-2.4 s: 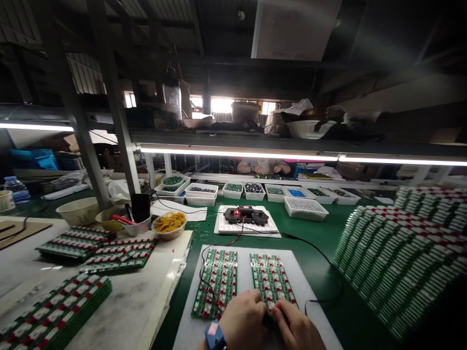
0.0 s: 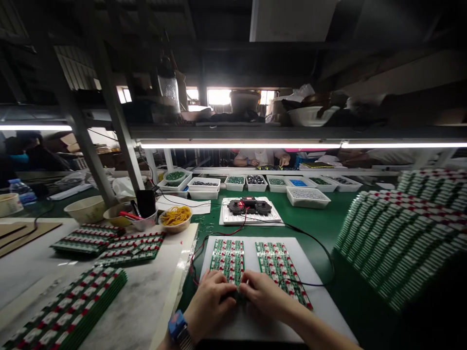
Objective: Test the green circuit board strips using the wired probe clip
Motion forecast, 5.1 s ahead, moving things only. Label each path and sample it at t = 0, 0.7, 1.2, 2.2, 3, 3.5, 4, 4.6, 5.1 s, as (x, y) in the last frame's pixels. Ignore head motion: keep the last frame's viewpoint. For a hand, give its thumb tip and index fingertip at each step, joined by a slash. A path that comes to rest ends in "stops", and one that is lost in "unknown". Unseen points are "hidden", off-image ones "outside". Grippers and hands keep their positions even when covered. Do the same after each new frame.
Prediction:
black wired probe clip: (238, 294) (235, 295) (236, 292) (239, 291) (239, 293) (240, 279) (241, 281) (236, 280) (237, 282)
left hand: (232, 300)/(239, 292) (233, 301)/(235, 291) (232, 298)/(237, 289) (231, 301)/(241, 289) (227, 301)/(238, 293) (235, 284)/(242, 276) (235, 284)/(242, 280) stops
right hand: (242, 288)/(241, 292) (241, 290)/(242, 295) (243, 285)/(244, 292) (246, 288)/(246, 294) (249, 296)/(243, 295) (247, 279)/(242, 282) (247, 282)/(244, 286) (240, 276)/(243, 281) (241, 276)/(244, 283)

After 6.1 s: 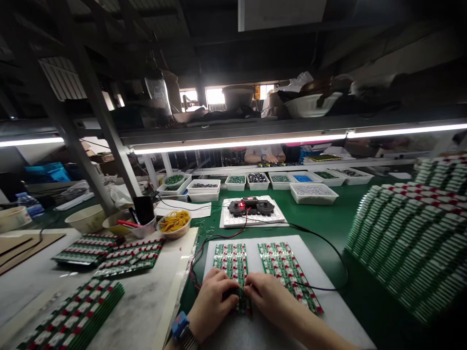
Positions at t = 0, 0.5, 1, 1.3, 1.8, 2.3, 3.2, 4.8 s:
black wired probe clip: (242, 290) (241, 288) (241, 290) (241, 282) (242, 282) (242, 282) (242, 281) (241, 270)
left hand: (234, 297)/(242, 290) (234, 296)/(242, 291) (235, 296)/(242, 291) (236, 284)/(241, 275) (235, 284)/(242, 274) (236, 284)/(242, 276) (236, 283)/(242, 278) (237, 272)/(241, 271)
right hand: (247, 287)/(250, 296) (247, 284)/(247, 293) (248, 287)/(247, 293) (248, 278)/(244, 283) (249, 279)/(246, 283) (247, 275)/(246, 283) (247, 274)/(245, 281) (248, 267)/(245, 272)

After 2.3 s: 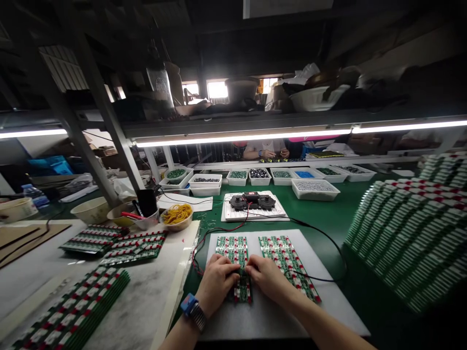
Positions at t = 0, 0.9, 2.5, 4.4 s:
black wired probe clip: (243, 272) (243, 272) (242, 261) (244, 263)
left hand: (238, 274)/(243, 267) (238, 273)/(243, 269) (238, 264)/(243, 263) (243, 269)/(243, 261)
right hand: (248, 266)/(248, 274) (248, 266)/(247, 272) (249, 259)/(246, 263) (244, 259)/(248, 267)

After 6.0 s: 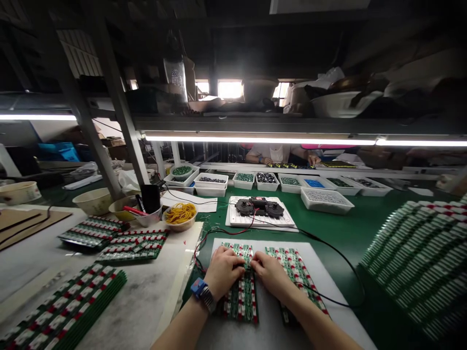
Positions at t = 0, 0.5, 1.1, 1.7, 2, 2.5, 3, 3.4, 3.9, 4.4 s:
right hand: (252, 261)/(252, 268) (248, 261)/(251, 268) (253, 261)/(251, 267) (252, 258)/(250, 264) (253, 260)/(250, 265) (253, 262)/(249, 267) (253, 267)/(249, 265) (253, 269)/(250, 268) (252, 272)/(250, 267) (254, 268)/(250, 266)

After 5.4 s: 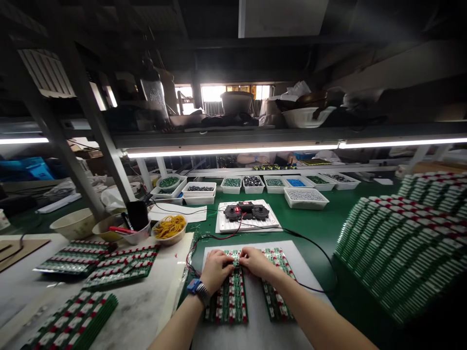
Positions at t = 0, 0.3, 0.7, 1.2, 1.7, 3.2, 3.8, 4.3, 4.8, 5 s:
black wired probe clip: (236, 262) (234, 262) (237, 262) (236, 256) (237, 257) (234, 257) (235, 256) (235, 255) (236, 255) (236, 251)
left hand: (232, 266)/(236, 261) (231, 266)/(235, 262) (232, 265)/(235, 261) (231, 258)/(235, 254) (232, 258)/(234, 254) (233, 258)/(234, 254) (232, 258)/(234, 254) (233, 258)/(234, 254) (232, 260)/(234, 255) (232, 254)/(234, 249)
right hand: (242, 261)/(239, 262) (236, 261)/(239, 262) (241, 259)/(238, 261) (242, 255)/(239, 256) (243, 255)/(239, 256) (239, 249)/(239, 254) (239, 250)/(239, 254) (239, 250)/(238, 255) (241, 254)/(239, 257) (241, 250)/(238, 252)

